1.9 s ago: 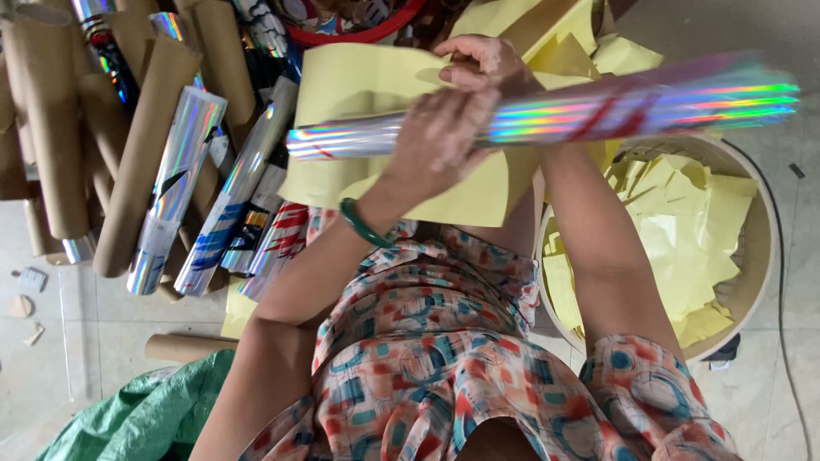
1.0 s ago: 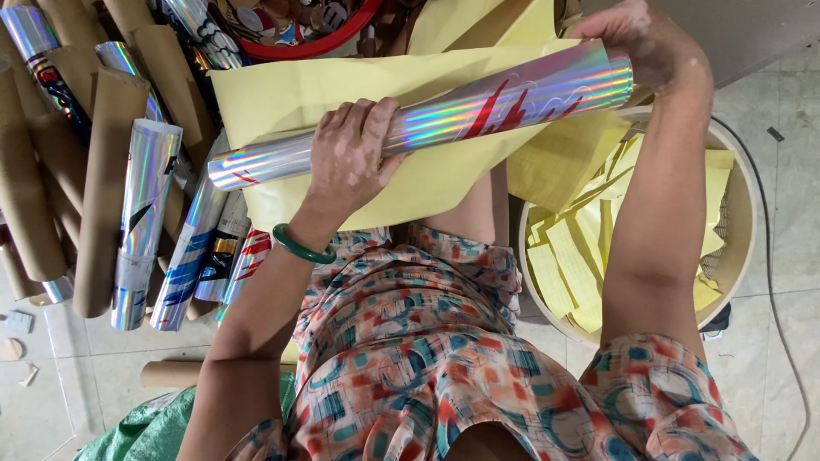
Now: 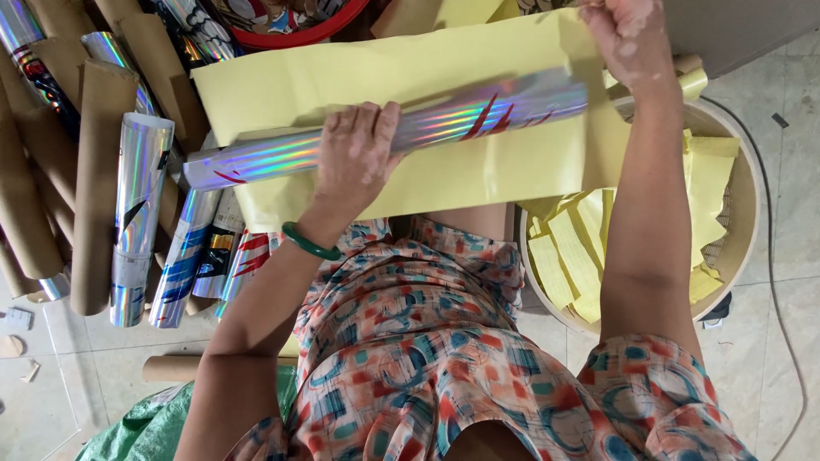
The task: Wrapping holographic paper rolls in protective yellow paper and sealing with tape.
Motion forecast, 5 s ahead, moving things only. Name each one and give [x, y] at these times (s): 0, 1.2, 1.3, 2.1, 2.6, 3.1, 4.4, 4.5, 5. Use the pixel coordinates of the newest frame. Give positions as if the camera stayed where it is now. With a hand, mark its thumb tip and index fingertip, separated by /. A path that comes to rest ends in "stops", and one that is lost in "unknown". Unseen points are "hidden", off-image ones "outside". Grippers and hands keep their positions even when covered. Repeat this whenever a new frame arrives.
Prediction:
holographic paper roll with red marks: [387, 133] [388, 149] [389, 150] [420, 158] [425, 154] [442, 154] [417, 151] [418, 151] [428, 148]
large yellow paper sheet: [404, 115] [402, 99] [402, 99] [413, 111] [414, 112] [426, 118] [372, 132] [367, 131] [374, 129]
left hand: [407, 152]/[392, 99] [397, 156]/[405, 112] [400, 158]/[408, 115] [399, 177]/[427, 140] [435, 168]/[425, 133] [454, 179]/[461, 154] [441, 153]/[428, 124] [442, 151]/[426, 126] [440, 160]/[426, 131]
right hand: [589, 2]/[587, 17] [461, 156]/[464, 142] [459, 159]/[459, 144] [478, 166]/[487, 157] [485, 158]/[490, 142] [298, 176]/[288, 159] [258, 256]/[257, 249] [238, 241]/[249, 235] [231, 203]/[240, 203]

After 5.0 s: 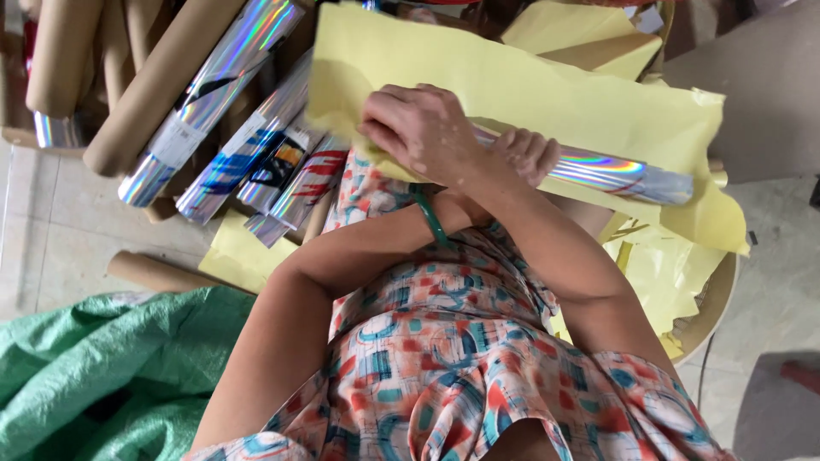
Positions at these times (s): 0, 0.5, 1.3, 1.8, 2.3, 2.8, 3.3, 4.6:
holographic paper roll with red marks: [538, 159] [520, 173] [515, 179] [519, 176] [519, 156] [524, 160] [522, 160] [537, 145]
large yellow paper sheet: [519, 118] [520, 137] [524, 136] [526, 136] [529, 121] [527, 122] [527, 118] [542, 116]
round cardboard disc: hidden hidden outside outside [619, 78] [613, 68] [617, 59] hidden
left hand: [542, 175]/[547, 143] [528, 196]/[554, 163] [516, 194]/[540, 153] [516, 189]/[539, 156] [522, 166]/[545, 138] [515, 173]/[543, 141] [512, 173]/[541, 141] [487, 153]/[500, 124]
right hand: [364, 120]/[373, 124] [664, 7]/[659, 15] outside outside [645, 79]/[646, 66] [641, 71]/[639, 58] [643, 64]/[644, 51] [570, 169]/[587, 143]

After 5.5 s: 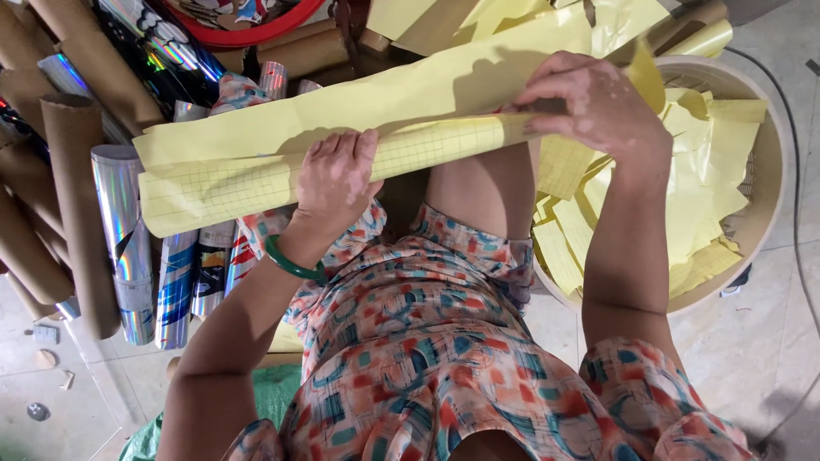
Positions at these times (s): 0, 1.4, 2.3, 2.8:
large yellow paper sheet: [404, 128] [435, 143] [436, 151] [447, 141]
left hand: [373, 181]/[368, 131] [356, 175]/[341, 154] [347, 198]/[303, 142] [381, 174]/[360, 116]
right hand: [528, 132]/[527, 101] [513, 166]/[546, 120] [526, 171]/[567, 132] [552, 163]/[573, 113]

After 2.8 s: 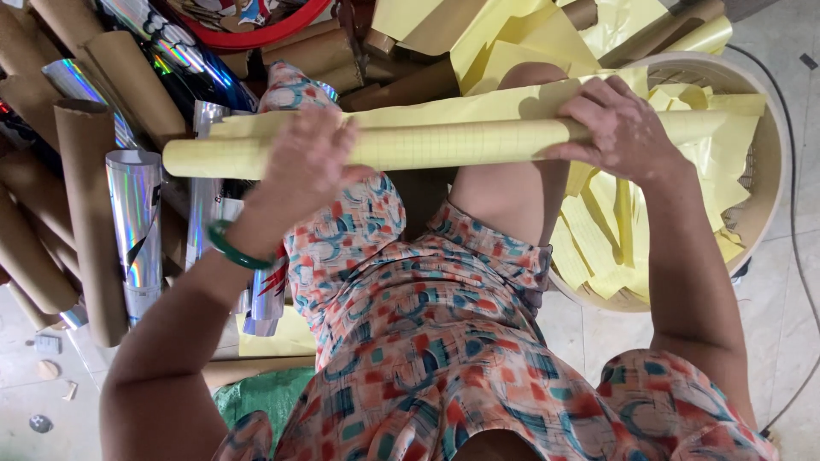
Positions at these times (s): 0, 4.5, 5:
large yellow paper sheet: [442, 141] outside outside
right hand: [547, 161]/[567, 111] [617, 10]/[631, 1] [563, 42]/[558, 36]

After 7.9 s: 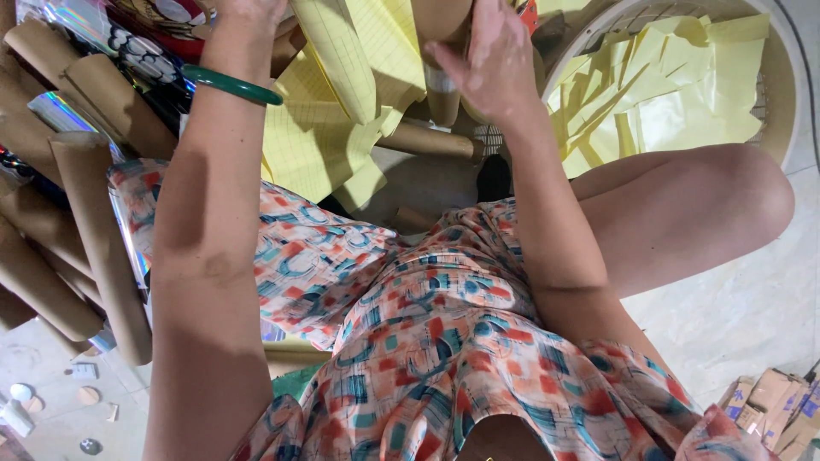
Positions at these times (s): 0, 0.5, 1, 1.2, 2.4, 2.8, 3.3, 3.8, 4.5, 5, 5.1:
large yellow paper sheet: hidden hidden hidden outside outside outside outside [436, 52] [409, 63] [409, 54] [408, 54]
brown cardboard tube: [443, 45] [421, 54] [412, 63] [414, 66] [424, 107] [422, 130] [394, 137] [357, 129] [274, 107] [295, 89] [289, 88]
right hand: [432, 41]/outside [410, 99]/[437, 43] [412, 97]/[435, 38] [409, 98]/[433, 44] [418, 113]/[440, 63] [396, 78]/outside [392, 87]/[427, 14] [435, 128]/[430, 37] [426, 86]/[431, 47] [404, 82]/[424, 64] [407, 81]/[423, 59]

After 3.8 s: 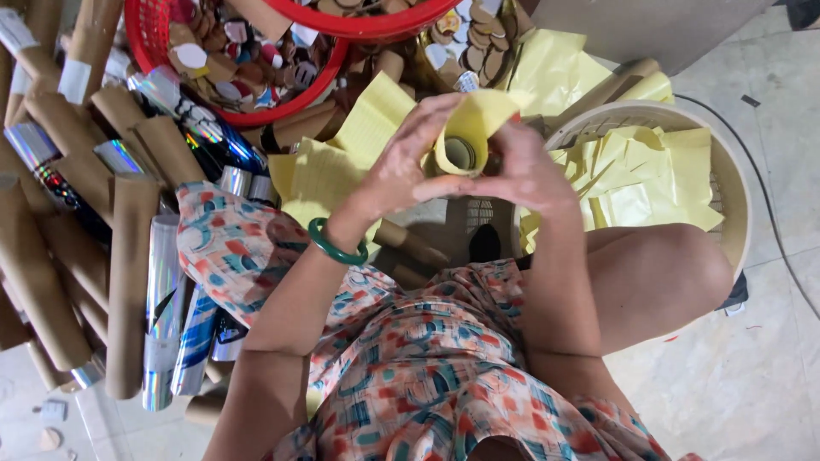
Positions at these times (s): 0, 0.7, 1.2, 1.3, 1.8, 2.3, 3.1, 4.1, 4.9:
large yellow paper sheet: [469, 131] [453, 135] [451, 129] [451, 129] [451, 140] [450, 145] [427, 149] [438, 152] [431, 170]
brown cardboard tube: [459, 164] [462, 161] [455, 155] [455, 155] [452, 155] [450, 156] [429, 156] [458, 153] [434, 190]
orange tape dispenser: [519, 155] [519, 155] [519, 155] [519, 155] [519, 155] [519, 155] [519, 155] [509, 129] [501, 64]
left hand: [473, 187]/[469, 102] [444, 161]/[455, 102] [453, 163]/[448, 137] [456, 169]/[448, 138] [464, 181]/[440, 123] [462, 182]/[447, 137] [446, 184]/[429, 157] [457, 186]/[441, 157] [440, 200]/[424, 165]
right hand: [459, 187]/[464, 120] [464, 153]/[471, 126] [444, 149]/[461, 138] [448, 147]/[463, 133] [460, 148]/[467, 134] [454, 151]/[473, 129] [531, 92]/[539, 73] [468, 138]/[517, 121] [542, 27]/[541, 1]

